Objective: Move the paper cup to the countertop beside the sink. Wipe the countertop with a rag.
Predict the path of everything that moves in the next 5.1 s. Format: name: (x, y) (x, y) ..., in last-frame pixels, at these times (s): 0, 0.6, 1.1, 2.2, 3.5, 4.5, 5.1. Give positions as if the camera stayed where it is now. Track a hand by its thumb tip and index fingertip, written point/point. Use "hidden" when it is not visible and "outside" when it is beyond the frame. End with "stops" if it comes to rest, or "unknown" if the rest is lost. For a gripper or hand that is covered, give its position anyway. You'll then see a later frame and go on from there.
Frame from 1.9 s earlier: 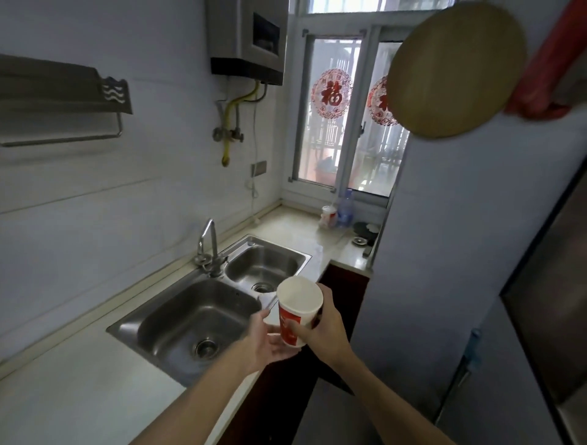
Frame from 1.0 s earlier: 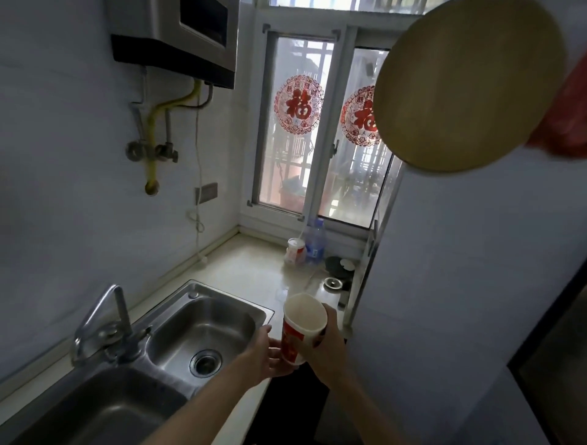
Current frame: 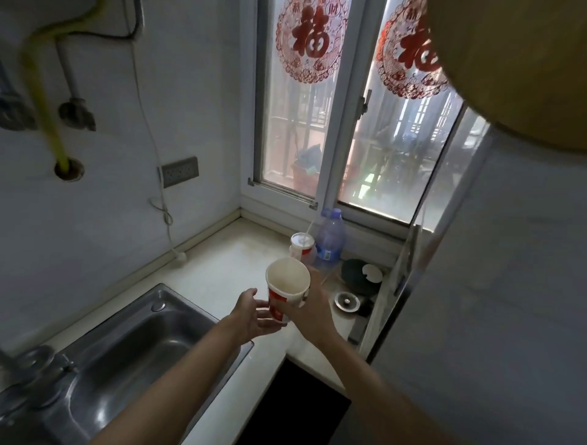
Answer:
red and white paper cup: (286, 287) (278, 277) (277, 288) (273, 292) hidden hidden hidden
left hand: (258, 292)/(274, 309) (253, 288)/(266, 300) (253, 297)/(266, 309) (253, 250)/(251, 250) outside unknown
right hand: (270, 296)/(297, 265) (268, 289)/(289, 274) (267, 303)/(285, 288) (287, 250)/(292, 245) (69, 284)/(77, 267) unknown

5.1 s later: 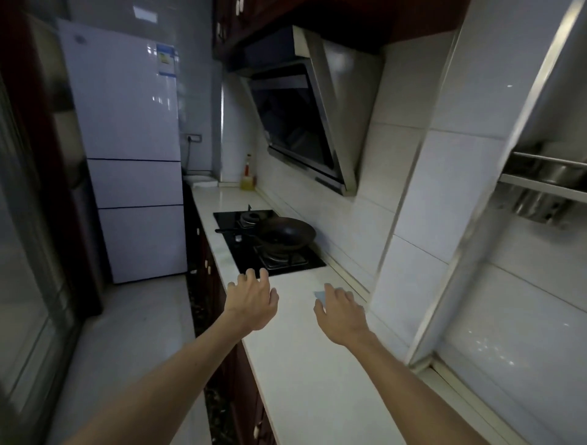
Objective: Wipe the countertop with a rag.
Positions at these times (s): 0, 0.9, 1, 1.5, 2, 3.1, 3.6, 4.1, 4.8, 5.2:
blue-gray rag: (326, 299) (326, 299) (326, 299) (326, 299) (326, 299) (337, 302) (318, 299) (311, 333) (297, 309) (321, 337)
left hand: (273, 287)/(261, 274) (284, 252)/(278, 245) (281, 248)/(276, 241) (287, 255)/(285, 250) (294, 268)/(291, 266) (296, 288)/(303, 281) stops
right hand: (318, 299)/(326, 288) (325, 269)/(334, 263) (319, 267)/(329, 263) (321, 274)/(332, 274) (325, 289)/(335, 292) (332, 292)/(347, 292) (308, 287)/(322, 285) (300, 319)/(317, 318) (285, 296)/(299, 292) (310, 324)/(330, 326)

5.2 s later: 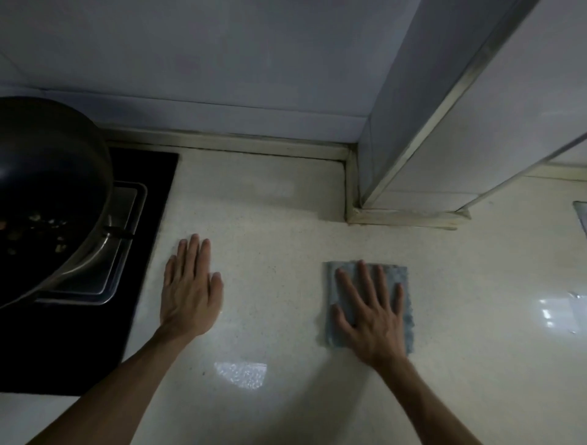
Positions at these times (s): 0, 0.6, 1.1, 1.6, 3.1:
blue-gray rag: (369, 306) (258, 296) (358, 297) (276, 305) (289, 209)
right hand: (335, 309)/(347, 268) (215, 309)/(228, 271) (320, 296)/(338, 257) (235, 317)/(248, 276) (289, 210)/(301, 183)

